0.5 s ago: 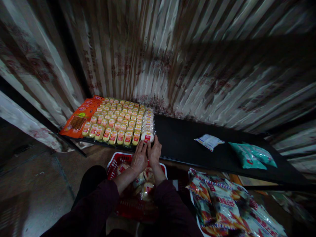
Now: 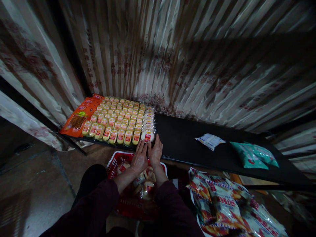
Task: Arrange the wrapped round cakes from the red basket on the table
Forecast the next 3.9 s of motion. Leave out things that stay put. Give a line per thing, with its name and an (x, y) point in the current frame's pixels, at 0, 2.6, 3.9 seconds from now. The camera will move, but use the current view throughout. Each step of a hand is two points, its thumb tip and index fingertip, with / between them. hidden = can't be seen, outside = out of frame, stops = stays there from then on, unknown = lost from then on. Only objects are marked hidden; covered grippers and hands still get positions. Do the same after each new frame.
wrapped round cake with red label: hidden (130, 189) (137, 187)
left hand: (144, 155)/(148, 144) (127, 188)/(127, 186) (134, 187)/(136, 185)
right hand: (150, 141)/(157, 135) (137, 188)/(139, 183) (141, 192)/(141, 186)

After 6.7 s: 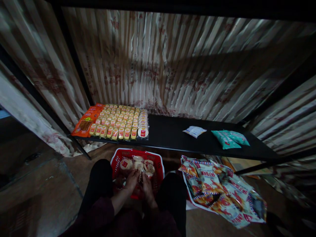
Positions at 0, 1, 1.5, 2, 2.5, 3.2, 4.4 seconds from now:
wrapped round cake with red label: (139, 169) (141, 157) (144, 139) (144, 136) stops
left hand: (140, 173)/(140, 171) (135, 160)/(135, 156) (139, 144)/(139, 138) (140, 143)/(139, 134) (141, 145)/(142, 135) (142, 148)/(145, 138) (143, 148)/(146, 139)
right hand: (141, 174)/(139, 173) (144, 162)/(144, 159) (147, 144)/(149, 140) (148, 139)/(149, 137) (148, 139)/(149, 138) (147, 138)/(149, 134) (148, 139)/(149, 135)

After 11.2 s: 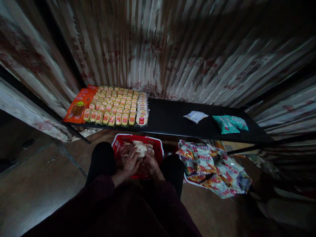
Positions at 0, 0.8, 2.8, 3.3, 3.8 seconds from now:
left hand: (137, 163)/(140, 155) (137, 154)/(135, 154) (138, 155)/(137, 153) (137, 152)/(136, 151) (141, 152)/(140, 150)

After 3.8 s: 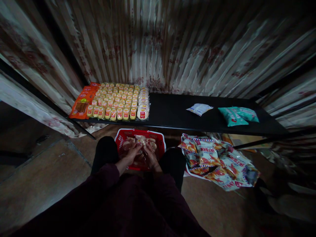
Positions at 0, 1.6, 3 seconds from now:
wrapped round cake with red label: (141, 142) (142, 147) (162, 116)
right hand: (144, 147)/(143, 143) (146, 148)/(144, 145) (166, 117)/(165, 117)

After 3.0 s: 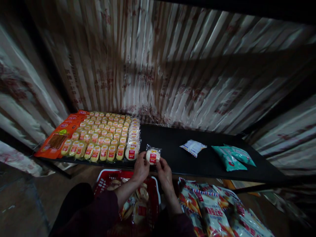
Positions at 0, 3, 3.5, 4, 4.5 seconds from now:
wrapped round cake with red label: (153, 157) (144, 124) stops
left hand: (147, 162)/(147, 153) (153, 130)/(154, 128) (151, 128)/(153, 129) (148, 139)/(151, 132) (142, 147)/(144, 138)
right hand: (157, 160)/(156, 157) (150, 128)/(148, 126) (151, 129)/(150, 127) (147, 131)/(145, 130) (145, 126)/(141, 126)

